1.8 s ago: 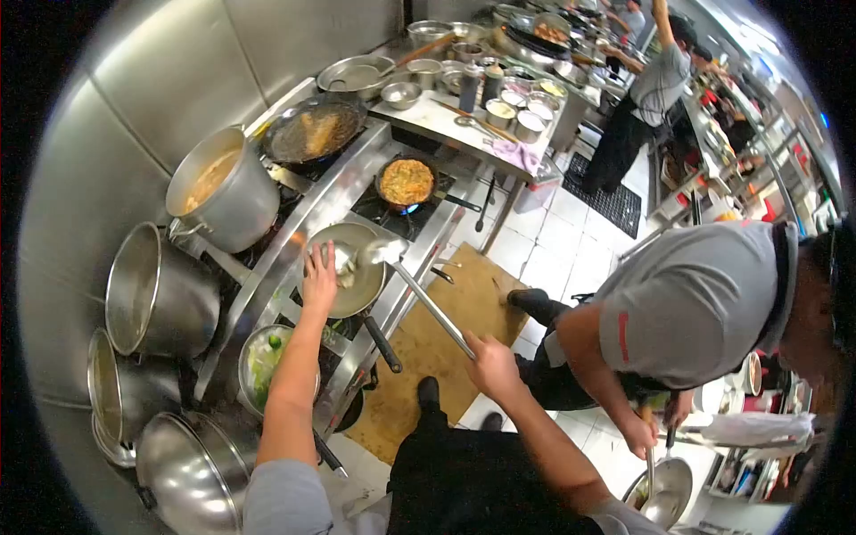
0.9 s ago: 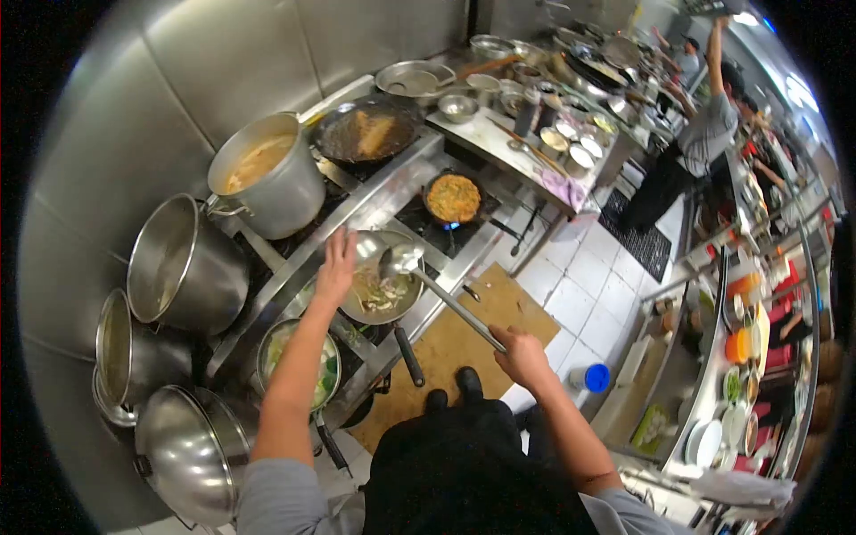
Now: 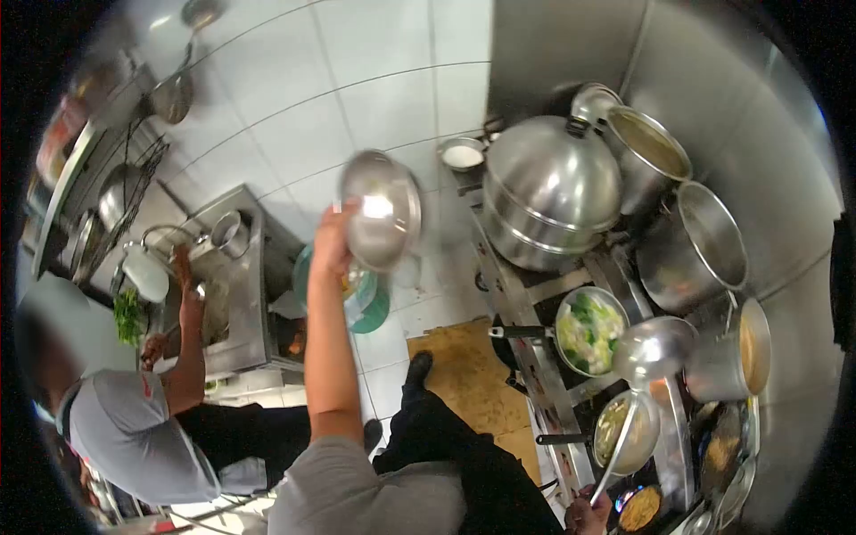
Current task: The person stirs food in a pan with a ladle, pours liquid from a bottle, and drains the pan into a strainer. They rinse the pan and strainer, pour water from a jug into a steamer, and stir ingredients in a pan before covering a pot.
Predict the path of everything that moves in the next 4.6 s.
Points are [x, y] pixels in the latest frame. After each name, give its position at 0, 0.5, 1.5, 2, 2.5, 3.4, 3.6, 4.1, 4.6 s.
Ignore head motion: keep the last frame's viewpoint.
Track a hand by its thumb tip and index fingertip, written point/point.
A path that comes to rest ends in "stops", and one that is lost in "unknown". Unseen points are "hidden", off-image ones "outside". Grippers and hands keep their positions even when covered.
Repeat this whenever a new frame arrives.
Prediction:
long steel ladle with black grip: [631, 408] [437, 295] [366, 238] [341, 245] [424, 285] [588, 363] [606, 357] [570, 376] [343, 490]
small steel mixing bowl: [379, 210] [239, 288] [149, 330] [141, 363] stops
left hand: [353, 204]/[360, 199] [225, 287]/[229, 287] [136, 305]/[132, 309] [145, 335]/[148, 334] unknown
right hand: [578, 500]/[581, 496] [466, 393]/[467, 384] [391, 297]/[397, 299] [370, 280]/[375, 282] unknown

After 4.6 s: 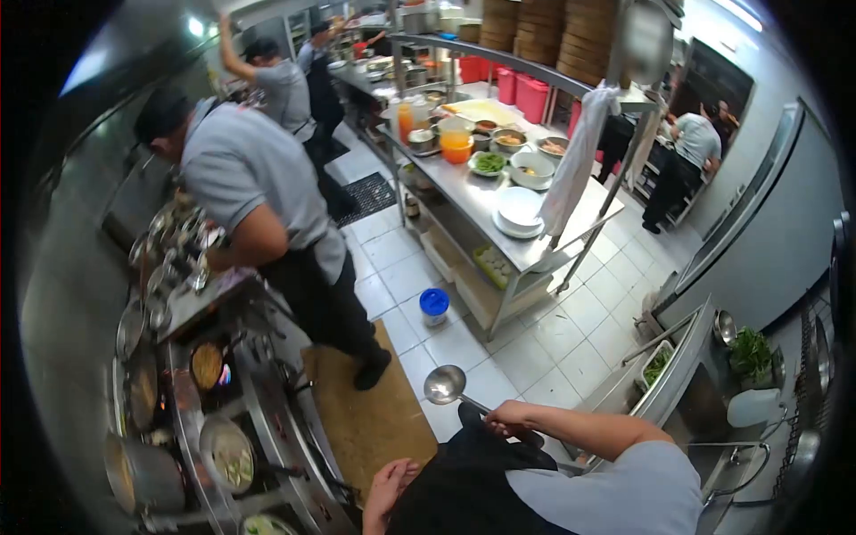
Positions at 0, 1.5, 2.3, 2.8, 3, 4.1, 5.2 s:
long steel ladle with black grip: [468, 400] hidden [415, 368] outside outside outside [375, 491]
orange sauce squeeze bottle: [405, 120] hidden [325, 426] outside outside outside outside

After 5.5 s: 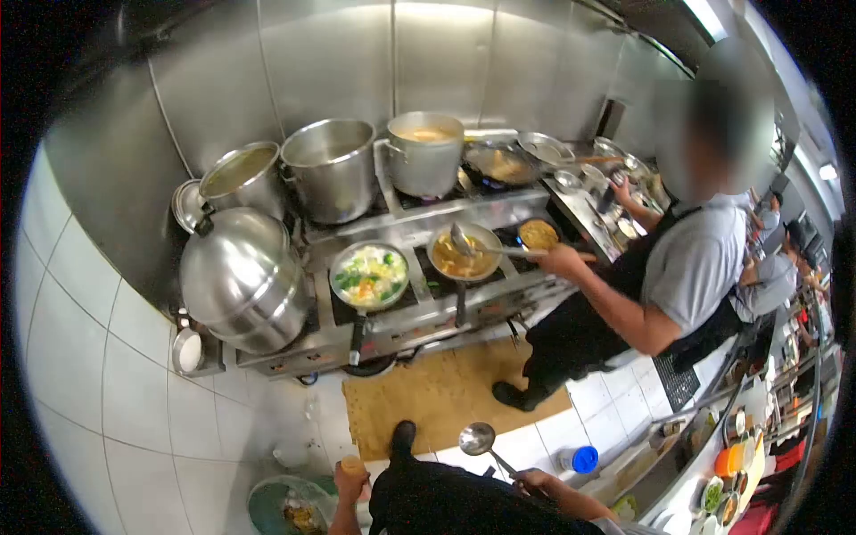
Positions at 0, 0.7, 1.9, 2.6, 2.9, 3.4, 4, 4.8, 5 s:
long steel ladle with black grip: [498, 457] [522, 485] [517, 486] [521, 485] [520, 485] [521, 472] [466, 303] [470, 254] [470, 253]
orange sauce squeeze bottle: [353, 475] [371, 512] [376, 498] [376, 509] [376, 510] [376, 489] [389, 331] [428, 249] [428, 249]
left hand: [369, 473]/[351, 461] [385, 518]/[372, 503] [383, 489]/[372, 484] [390, 503]/[375, 493] [395, 507]/[375, 495] [386, 492]/[380, 482] [412, 321]/[400, 301] [428, 264]/[422, 251] [427, 263]/[423, 251]
right hand: [510, 478]/[510, 482] [530, 503]/[531, 505] [517, 506]/[516, 504] [521, 504]/[519, 502] [524, 507]/[522, 504] [540, 494]/[540, 498] [486, 346]/[484, 353] [473, 283]/[473, 293] [473, 282]/[473, 292]

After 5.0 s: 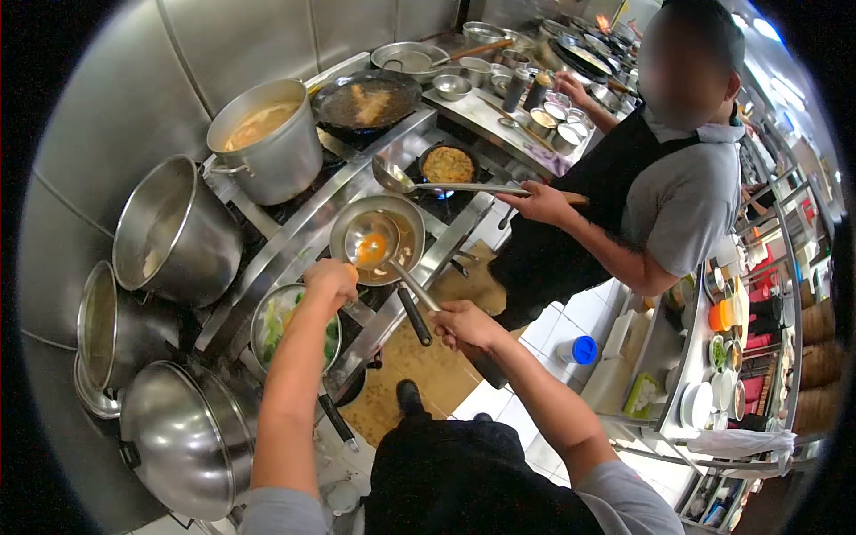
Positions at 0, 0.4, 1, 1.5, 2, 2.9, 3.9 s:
long steel ladle with black grip: [405, 277] [407, 272] [409, 270] [418, 251] [576, 392] hidden [625, 529]
orange sauce squeeze bottle: [342, 278] [338, 295] [345, 282] [338, 294] [584, 392] hidden hidden
left hand: [353, 299]/[337, 282] [357, 293]/[334, 278] [362, 294]/[340, 277] [349, 286]/[328, 261] [580, 410]/[593, 371] unknown
right hand: [431, 315]/[437, 326] [433, 307]/[438, 315] [431, 302]/[441, 320] [453, 309]/[450, 289] [583, 428]/[570, 426] unknown

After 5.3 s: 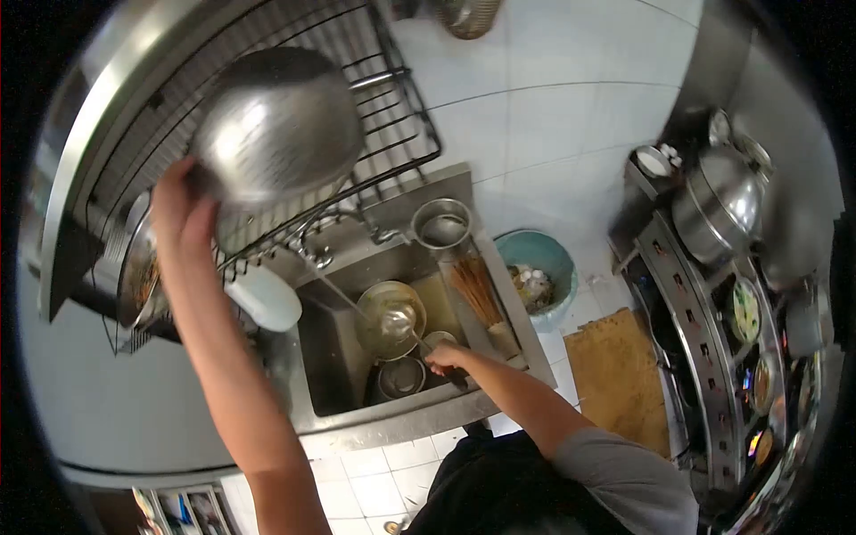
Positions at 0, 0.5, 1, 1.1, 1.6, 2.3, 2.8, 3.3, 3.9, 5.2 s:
long steel ladle with black grip: [416, 338] hidden hidden hidden hidden hidden hidden hidden hidden [470, 338]
round perforated steel strainer: [277, 127] [484, 218] [645, 322] [662, 335] [703, 325] [704, 295] [708, 282] [687, 263] [533, 290] [403, 334]
frying pan with silver-tipped black handle: [745, 310] [745, 310] [745, 310] [745, 310] [745, 310] [750, 310] [744, 312] [723, 308] [591, 280] [437, 280]

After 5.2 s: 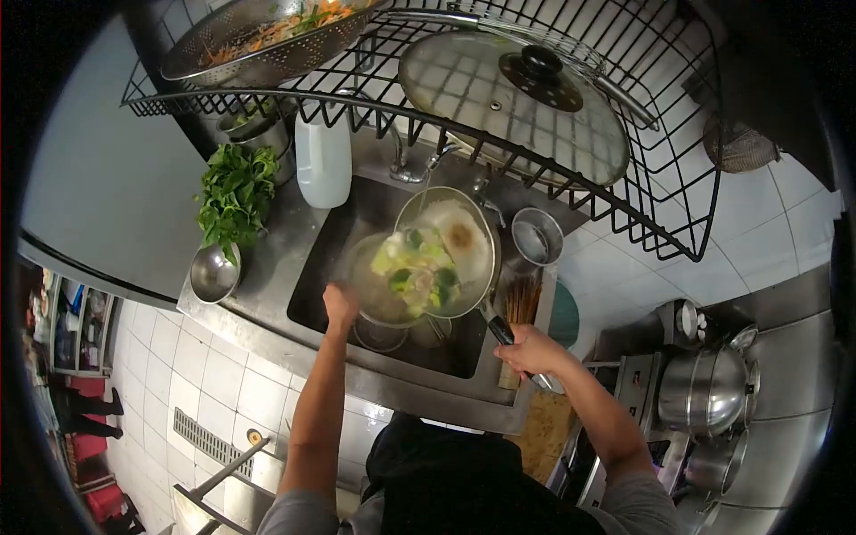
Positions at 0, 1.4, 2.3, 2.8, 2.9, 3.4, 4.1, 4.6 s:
round perforated steel strainer: [381, 281] [307, 261] [278, 264] [281, 265] [281, 266] [368, 242] [397, 219] [389, 218]
frying pan with silver-tipped black handle: [448, 251] [434, 272] [424, 255] [442, 253] [431, 259] [442, 287] [454, 311] [457, 310]
left hand: [350, 287]/[347, 291] [263, 273]/[265, 276] [234, 282]/[239, 295] [248, 288]/[256, 303] [253, 290]/[261, 299] [328, 262]/[327, 271] [362, 241]/[361, 250] [360, 246]/[360, 260]
right hand: [496, 353]/[508, 352] [484, 370]/[493, 370] [449, 339]/[465, 346] [479, 342]/[488, 329] [480, 346]/[490, 334] [467, 374]/[478, 370] [477, 394]/[490, 393] [478, 391]/[490, 393]

